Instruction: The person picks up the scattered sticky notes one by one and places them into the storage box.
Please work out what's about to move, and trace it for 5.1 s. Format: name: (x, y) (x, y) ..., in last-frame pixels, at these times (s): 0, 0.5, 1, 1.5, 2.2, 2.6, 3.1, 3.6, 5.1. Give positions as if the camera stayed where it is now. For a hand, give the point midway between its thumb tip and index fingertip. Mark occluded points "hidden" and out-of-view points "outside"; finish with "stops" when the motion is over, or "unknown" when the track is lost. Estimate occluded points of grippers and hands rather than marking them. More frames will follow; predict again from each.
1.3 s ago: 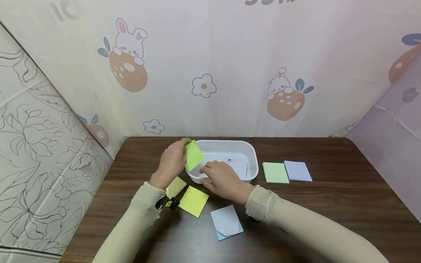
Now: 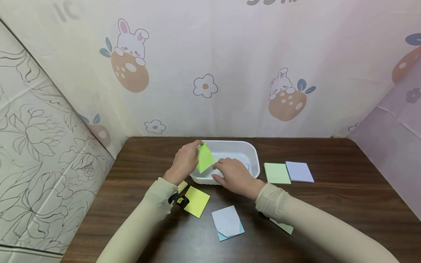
bright lime-green sticky note pad: (205, 159) (209, 161) (211, 163) (212, 165) stops
left hand: (206, 147) (211, 149) (212, 151) (215, 155) (218, 157) (219, 158) (220, 159) (221, 157) (225, 160)
right hand: (220, 173) (224, 171) (225, 171) (226, 171) (225, 171) (225, 170) (225, 170) (225, 170) (230, 168)

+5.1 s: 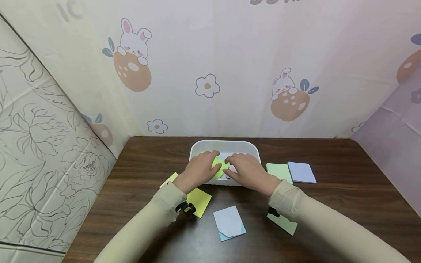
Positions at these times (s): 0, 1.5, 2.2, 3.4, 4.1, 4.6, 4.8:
left hand: (226, 160) (239, 164) (244, 169) (253, 173) (259, 179) (263, 183) (264, 184)
right hand: (231, 168) (246, 164) (256, 161) (280, 161) (281, 168) (283, 171) (283, 172)

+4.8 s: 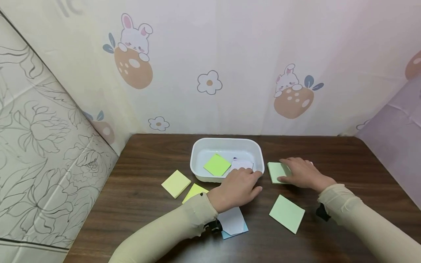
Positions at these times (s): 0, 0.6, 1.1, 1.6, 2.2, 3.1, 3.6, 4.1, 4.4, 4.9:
pale green sticky note pad: (281, 172) (283, 174) (283, 173) (282, 173) (282, 170) (285, 167) (283, 166) (280, 165) (278, 164) (272, 163)
left hand: (267, 182) (273, 184) (275, 186) (276, 186) (276, 185) (277, 185) (277, 184) (275, 182) (272, 181) (267, 180)
right hand: (286, 170) (287, 172) (288, 170) (288, 167) (287, 162) (290, 159) (288, 158) (285, 157) (283, 156) (278, 156)

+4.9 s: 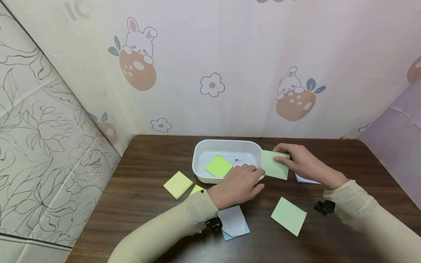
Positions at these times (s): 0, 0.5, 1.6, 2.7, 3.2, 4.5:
pale green sticky note pad: (274, 164) (270, 164) (264, 161) (261, 160) (258, 161) (251, 161)
left hand: (269, 181) (266, 179) (261, 174) (257, 173) (255, 171) (247, 165)
right hand: (280, 157) (276, 156) (270, 154) (266, 153) (264, 154) (257, 154)

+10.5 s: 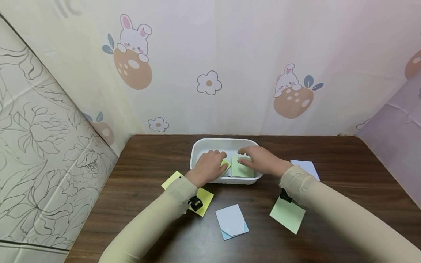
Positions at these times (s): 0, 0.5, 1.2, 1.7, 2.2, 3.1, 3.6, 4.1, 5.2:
left hand: (233, 162) (233, 161) (232, 163) (230, 165) (226, 166) (210, 164) (199, 165) (192, 169) (187, 181)
right hand: (245, 158) (244, 160) (245, 164) (242, 169) (237, 174) (231, 180) (227, 183) (224, 188) (213, 205)

